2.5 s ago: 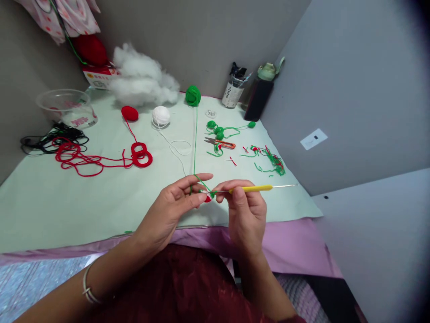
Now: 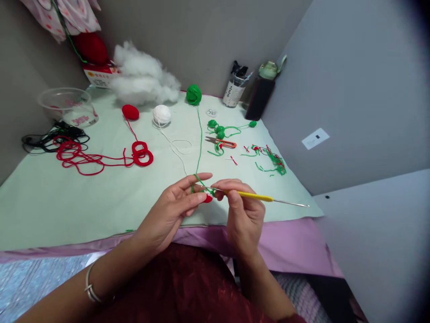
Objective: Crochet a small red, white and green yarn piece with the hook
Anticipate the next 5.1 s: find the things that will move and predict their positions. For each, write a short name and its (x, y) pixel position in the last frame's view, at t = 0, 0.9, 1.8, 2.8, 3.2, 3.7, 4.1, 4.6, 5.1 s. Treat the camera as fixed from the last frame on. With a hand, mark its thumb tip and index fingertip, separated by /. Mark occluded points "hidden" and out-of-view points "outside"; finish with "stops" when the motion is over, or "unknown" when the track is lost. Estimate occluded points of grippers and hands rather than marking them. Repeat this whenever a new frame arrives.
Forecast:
yellow-handled crochet hook: (255, 196) (257, 210) (229, 226) (257, 206) (252, 215) (261, 198) (253, 225) (235, 231) (257, 198)
small red, white and green crochet piece: (209, 196) (206, 196) (204, 202) (205, 196) (202, 190) (206, 195) (203, 189) (203, 191) (209, 195)
left hand: (213, 192)/(213, 175) (209, 192)/(206, 173) (211, 190)/(213, 177) (209, 195)/(210, 178) (203, 194)/(205, 180) (207, 191)/(208, 177) (206, 190)/(207, 176) (209, 192)/(206, 174) (212, 190)/(210, 172)
right hand: (227, 189)/(216, 188) (228, 200)/(216, 198) (213, 200)/(206, 192) (228, 198)/(217, 195) (223, 204)/(211, 201) (233, 193)/(221, 193) (225, 206)/(213, 201) (210, 201)/(204, 192) (230, 189)/(218, 190)

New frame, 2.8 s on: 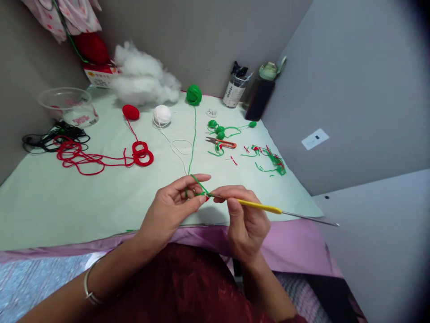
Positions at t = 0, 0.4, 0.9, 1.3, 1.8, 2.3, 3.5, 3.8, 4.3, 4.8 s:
yellow-handled crochet hook: (258, 206) (253, 215) (262, 198) (254, 225) (236, 231) (258, 198) (261, 195) (238, 239) (225, 247) (265, 200)
small red, white and green crochet piece: (206, 196) (203, 190) (207, 195) (204, 189) (204, 191) (210, 195) (207, 199) (203, 194) (202, 188) (204, 196)
left hand: (210, 195)/(211, 178) (204, 193)/(206, 180) (208, 191)/(209, 177) (207, 190)/(208, 176) (210, 192)/(207, 174) (213, 190)/(210, 172) (207, 194)/(209, 179) (207, 192)/(205, 176) (201, 189)/(200, 169) (207, 187)/(207, 169)
right hand: (229, 198)/(218, 195) (224, 204)/(213, 201) (233, 193)/(222, 192) (226, 206)/(214, 200) (211, 201)/(205, 192) (231, 189)/(219, 190) (233, 193)/(221, 193) (212, 214)/(203, 203) (206, 211)/(196, 203) (238, 193)/(228, 194)

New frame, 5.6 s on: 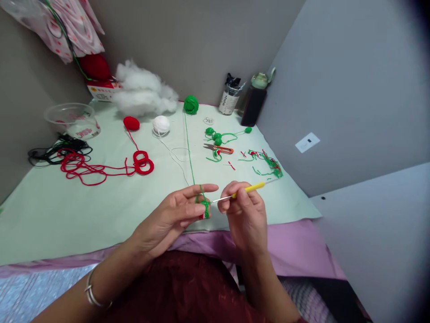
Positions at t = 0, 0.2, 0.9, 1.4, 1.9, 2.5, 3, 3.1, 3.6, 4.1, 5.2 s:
yellow-handled crochet hook: (249, 189) (246, 201) (233, 222) (237, 203) (242, 196) (253, 198) (247, 199) (247, 199) (250, 214) (236, 235) (246, 228)
small red, white and green crochet piece: (205, 210) (204, 200) (202, 203) (202, 199) (203, 202) (200, 201) (201, 201) (200, 201) (199, 198) (204, 200) (198, 196)
left hand: (212, 205)/(215, 187) (212, 199)/(209, 179) (205, 191)/(208, 182) (207, 192)/(206, 175) (209, 195)/(205, 175) (205, 193)/(205, 179) (207, 195)/(206, 181) (208, 196)/(206, 181) (204, 192)/(202, 179) (208, 196)/(200, 172) (204, 194)/(201, 187)
right hand: (236, 188)/(226, 196) (221, 194)/(212, 193) (213, 200)/(204, 196) (214, 195)/(206, 194) (220, 192)/(213, 192) (231, 192)/(223, 191) (224, 194)/(215, 195) (223, 194)/(215, 194) (223, 201)/(214, 198) (210, 208)/(208, 201) (220, 211)/(214, 204)

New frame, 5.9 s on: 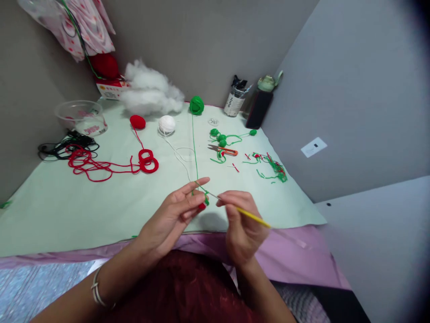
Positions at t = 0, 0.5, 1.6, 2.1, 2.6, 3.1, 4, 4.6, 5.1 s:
yellow-handled crochet hook: (253, 217) (222, 232) (246, 213) (258, 198) (238, 217) (209, 198) (184, 209) (186, 212) (191, 206)
small red, white and green crochet piece: (204, 204) (203, 206) (204, 206) (202, 200) (204, 208) (182, 216) (155, 226) (155, 229) (161, 217)
orange thread snips: (224, 150) (224, 150) (224, 150) (224, 150) (224, 150) (224, 150) (210, 164) (180, 182) (192, 175)
left hand: (210, 195)/(210, 180) (211, 194)/(209, 178) (210, 192)/(213, 181) (209, 191)/(209, 177) (208, 188)/(210, 177) (187, 200)/(181, 201) (154, 208)/(151, 207) (155, 211)/(152, 210) (162, 199)/(158, 198)
right hand: (224, 203)/(217, 198) (210, 208)/(202, 199) (220, 200)/(212, 194) (234, 191)/(223, 192) (216, 201)/(208, 192) (188, 200)/(184, 190) (209, 168)/(209, 160) (172, 187)/(187, 179) (171, 218)/(164, 185)

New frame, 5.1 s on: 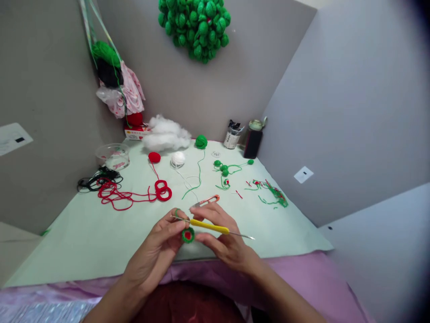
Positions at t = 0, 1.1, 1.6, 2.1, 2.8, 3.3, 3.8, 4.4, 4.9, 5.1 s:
yellow-handled crochet hook: (210, 226) (239, 234) (222, 261) (213, 255) (232, 233) (231, 231) (221, 225) (237, 229) (234, 236) (229, 240)
small red, white and green crochet piece: (188, 235) (188, 226) (187, 228) (199, 223) (200, 228) (201, 236) (203, 237) (197, 241) (200, 237) (201, 237)
left hand: (189, 220)/(184, 220) (194, 211)/(191, 204) (192, 213)/(188, 209) (196, 216)/(194, 206) (200, 224)/(199, 215) (203, 231)/(202, 210) (205, 235)/(200, 205) (199, 238)/(207, 221) (201, 235)/(208, 227) (206, 235)/(206, 233)
right hand: (195, 236)/(190, 209) (223, 231)/(212, 233) (206, 247)/(191, 240) (205, 243)/(194, 230) (216, 231)/(207, 228) (219, 231)/(209, 230) (217, 221)/(210, 227) (230, 227)/(220, 233) (226, 236)/(216, 239) (212, 236)/(202, 231)

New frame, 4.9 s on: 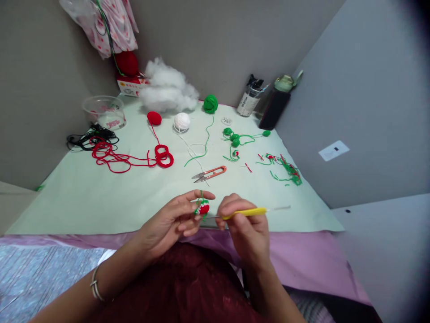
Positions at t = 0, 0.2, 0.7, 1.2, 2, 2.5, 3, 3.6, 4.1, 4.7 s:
yellow-handled crochet hook: (247, 213) (239, 216) (251, 205) (256, 202) (249, 202) (243, 196) (243, 197) (245, 201) (244, 209) (245, 198)
small red, white and green crochet piece: (203, 208) (204, 209) (217, 201) (222, 201) (221, 202) (220, 201) (222, 205) (225, 210) (223, 219) (217, 200)
left hand: (205, 207)/(213, 199) (211, 208)/(210, 204) (201, 193)/(195, 196) (224, 189)/(219, 189) (228, 198)/(221, 198) (214, 193)/(212, 194) (213, 195)/(209, 198) (214, 204)/(214, 197) (203, 171)/(205, 182) (220, 203)/(215, 198)
right hand: (236, 212)/(223, 213) (217, 209)/(206, 203) (229, 197)/(220, 195) (232, 189)/(226, 185) (223, 197)/(228, 197) (227, 198)/(230, 198) (226, 201)/(229, 200) (230, 204)/(234, 204) (231, 215)/(236, 213) (223, 192)/(222, 192)

